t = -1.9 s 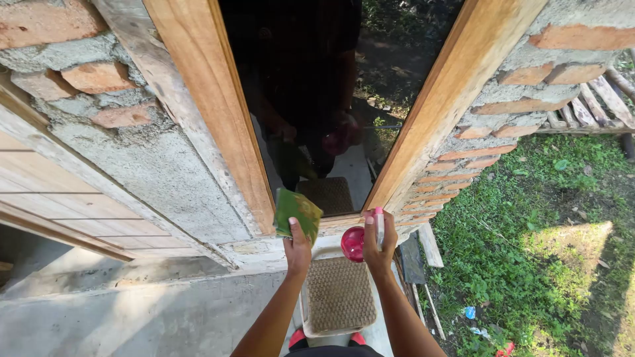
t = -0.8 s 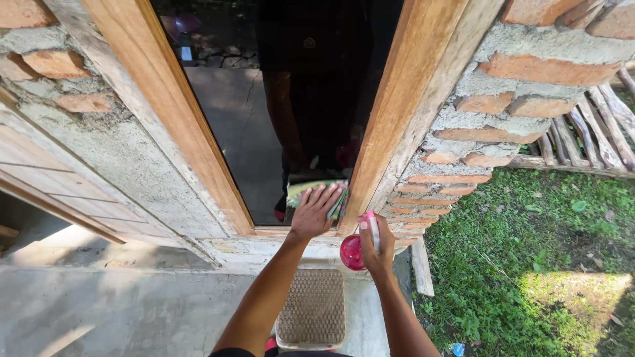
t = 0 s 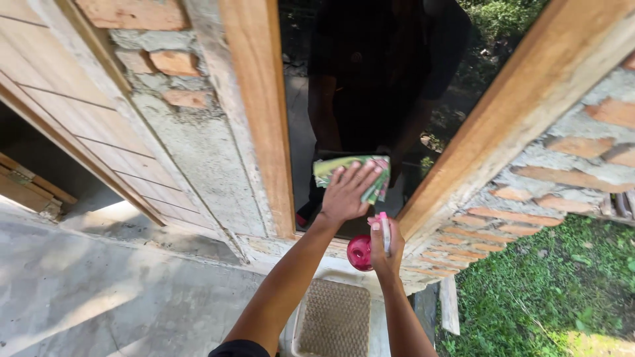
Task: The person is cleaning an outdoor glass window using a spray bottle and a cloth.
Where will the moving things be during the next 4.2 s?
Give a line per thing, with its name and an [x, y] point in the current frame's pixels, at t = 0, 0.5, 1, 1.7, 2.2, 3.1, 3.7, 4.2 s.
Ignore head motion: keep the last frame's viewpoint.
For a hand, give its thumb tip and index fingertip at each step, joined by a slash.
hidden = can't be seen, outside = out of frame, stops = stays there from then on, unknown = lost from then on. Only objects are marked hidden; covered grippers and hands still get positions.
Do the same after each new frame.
green patterned cloth: [353, 176] [302, 151] [307, 158] [412, 170] [386, 205] [359, 166] [313, 159] [305, 195]
pink spray bottle: [364, 248] [327, 236] [339, 242] [390, 246] [400, 252] [365, 248] [333, 239] [332, 236]
left hand: [370, 196]/[380, 170] [323, 165]/[300, 138] [326, 170]/[300, 146] [430, 191]/[435, 160] [399, 223]/[404, 199] [376, 182]/[380, 156] [328, 169]/[309, 143] [319, 206]/[304, 185]
right hand: [376, 224]/[376, 217] [334, 213]/[336, 205] [348, 219]/[351, 212] [408, 228]/[407, 220] [415, 232]/[414, 225] [379, 227]/[378, 221] [344, 217]/[346, 211] [342, 214]/[345, 205]

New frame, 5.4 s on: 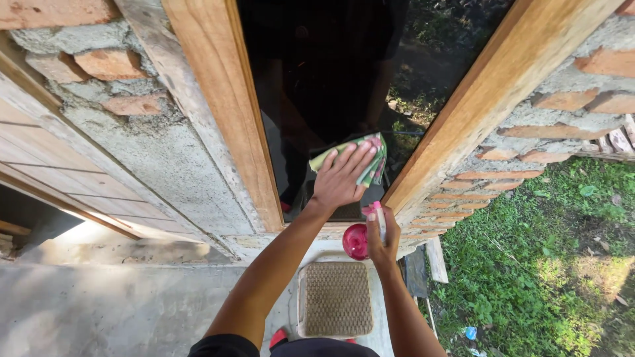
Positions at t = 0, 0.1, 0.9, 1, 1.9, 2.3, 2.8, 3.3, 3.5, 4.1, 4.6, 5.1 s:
green patterned cloth: [353, 160] [360, 177] [380, 179] [372, 191] [352, 206] [353, 168] [327, 214] [291, 149] [314, 186] [299, 178] [286, 153] [287, 181]
pink spray bottle: [361, 237] [364, 239] [392, 246] [394, 247] [403, 251] [401, 252] [402, 253] [385, 256] [382, 255] [374, 257] [355, 253] [342, 251]
left hand: [364, 178]/[372, 149] [367, 193]/[377, 167] [385, 195]/[402, 173] [377, 206]/[391, 185] [357, 213]/[376, 201] [358, 182]/[373, 161] [333, 229]/[344, 207] [311, 162]/[293, 136] [328, 192]/[310, 171] [318, 179]/[288, 166] [312, 157]/[279, 137] [303, 183]/[275, 169]
right hand: [373, 214]/[370, 207] [377, 216]/[373, 209] [405, 223]/[401, 217] [409, 223]/[405, 217] [415, 227]/[409, 221] [410, 227]/[404, 221] [411, 228]/[406, 221] [392, 231]/[387, 224] [388, 229]/[383, 221] [380, 232]/[377, 223] [357, 227]/[354, 218] [346, 225]/[344, 215]

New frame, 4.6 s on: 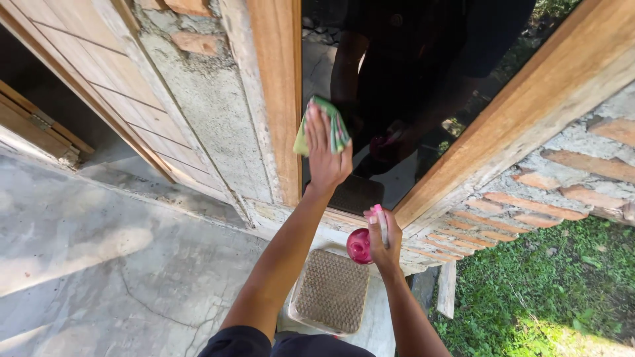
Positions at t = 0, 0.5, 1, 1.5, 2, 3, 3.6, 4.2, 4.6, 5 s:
green patterned cloth: [323, 127] [318, 157] [325, 135] [311, 183] [320, 196] [391, 186] [390, 179] [361, 202] [328, 187] [322, 180]
pink spray bottle: [364, 241] [352, 236] [342, 233] [343, 234] [345, 234] [385, 246] [396, 251] [399, 249] [375, 246] [359, 247]
left hand: [346, 137]/[321, 110] [332, 163]/[310, 144] [342, 148]/[324, 121] [327, 190]/[308, 173] [326, 211]/[340, 194] [401, 204]/[419, 184] [403, 197]/[414, 173] [367, 216]/[385, 201] [336, 201]/[347, 184] [333, 196]/[333, 172]
right hand: [373, 216]/[373, 209] [363, 211]/[364, 203] [353, 209]/[355, 202] [359, 210]/[361, 205] [360, 210]/[362, 207] [406, 225]/[406, 220] [415, 228]/[414, 223] [417, 225]/[415, 221] [392, 221]/[390, 218] [374, 221]/[373, 219]

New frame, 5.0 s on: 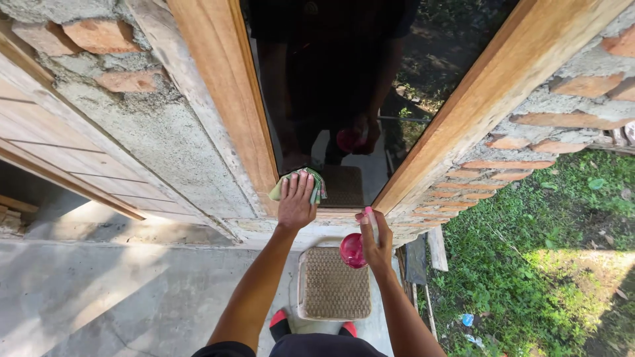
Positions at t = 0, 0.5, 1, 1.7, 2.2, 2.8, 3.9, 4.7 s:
green patterned cloth: [301, 185] [362, 190] [306, 187] [299, 189] [317, 172] [313, 165] [376, 166] [382, 166]
pink spray bottle: [356, 246] [381, 248] [355, 239] [335, 230] [325, 233] [359, 241] [393, 242] [402, 245]
left hand: [316, 198]/[309, 175] [377, 207]/[385, 183] [317, 199]/[318, 177] [310, 204]/[309, 181] [331, 185]/[335, 161] [329, 176]/[319, 152] [386, 180]/[396, 158] [392, 180]/[399, 155]
right hand: [365, 217]/[362, 214] [393, 220]/[391, 214] [363, 210]/[361, 206] [340, 203]/[340, 196] [332, 206]/[333, 200] [372, 214]/[368, 209] [406, 216]/[402, 211] [411, 218]/[407, 213]

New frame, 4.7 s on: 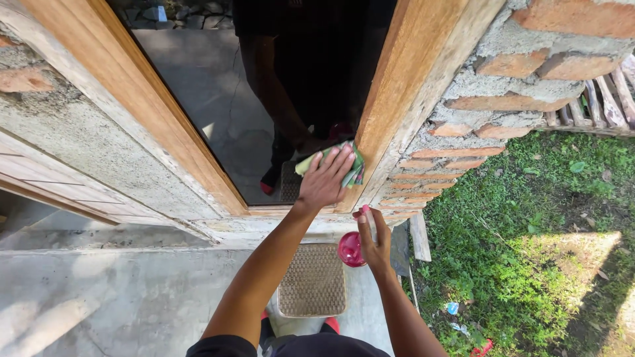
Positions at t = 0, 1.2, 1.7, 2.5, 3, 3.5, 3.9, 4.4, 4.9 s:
green patterned cloth: [334, 164] [245, 194] [270, 214] [292, 197] [312, 177] [241, 170] [245, 158] [243, 173] [249, 190]
pink spray bottle: [354, 244] [287, 249] [279, 259] [269, 236] [212, 205] stops
left hand: [346, 178]/[351, 152] [250, 201]/[241, 181] [259, 206]/[269, 202] [273, 232]/[272, 203] [218, 194]/[216, 182] [218, 196]/[218, 182] [215, 194]/[217, 181] [217, 194]/[219, 180] [220, 195]/[222, 182]
right hand: [362, 217]/[361, 211] [294, 220]/[295, 213] [284, 223]/[279, 219] [288, 223]/[293, 204] [299, 175]/[340, 162] [236, 181]/[217, 163] [236, 162]/[235, 155] [232, 176]/[234, 168] [236, 194]/[242, 183]

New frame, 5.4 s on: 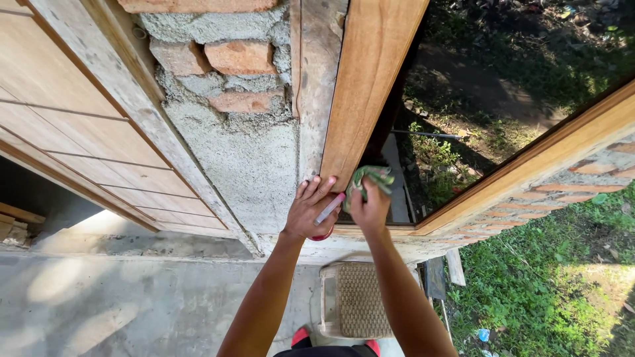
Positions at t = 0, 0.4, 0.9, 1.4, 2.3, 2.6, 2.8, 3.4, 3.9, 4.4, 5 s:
green patterned cloth: [370, 182] [367, 187] [360, 208] [403, 191] [367, 197] [439, 202] [426, 203] [438, 202] [358, 196] [441, 203] [424, 212]
right hand: [359, 181]/[359, 176] [356, 182]/[356, 180] [350, 207]/[353, 202] [399, 185]/[403, 182] [361, 204]/[364, 196] [426, 205]/[428, 196] [417, 202]/[422, 195] [422, 207]/[423, 199] [342, 205]/[346, 197] [433, 205]/[436, 199] [413, 214]/[418, 207]

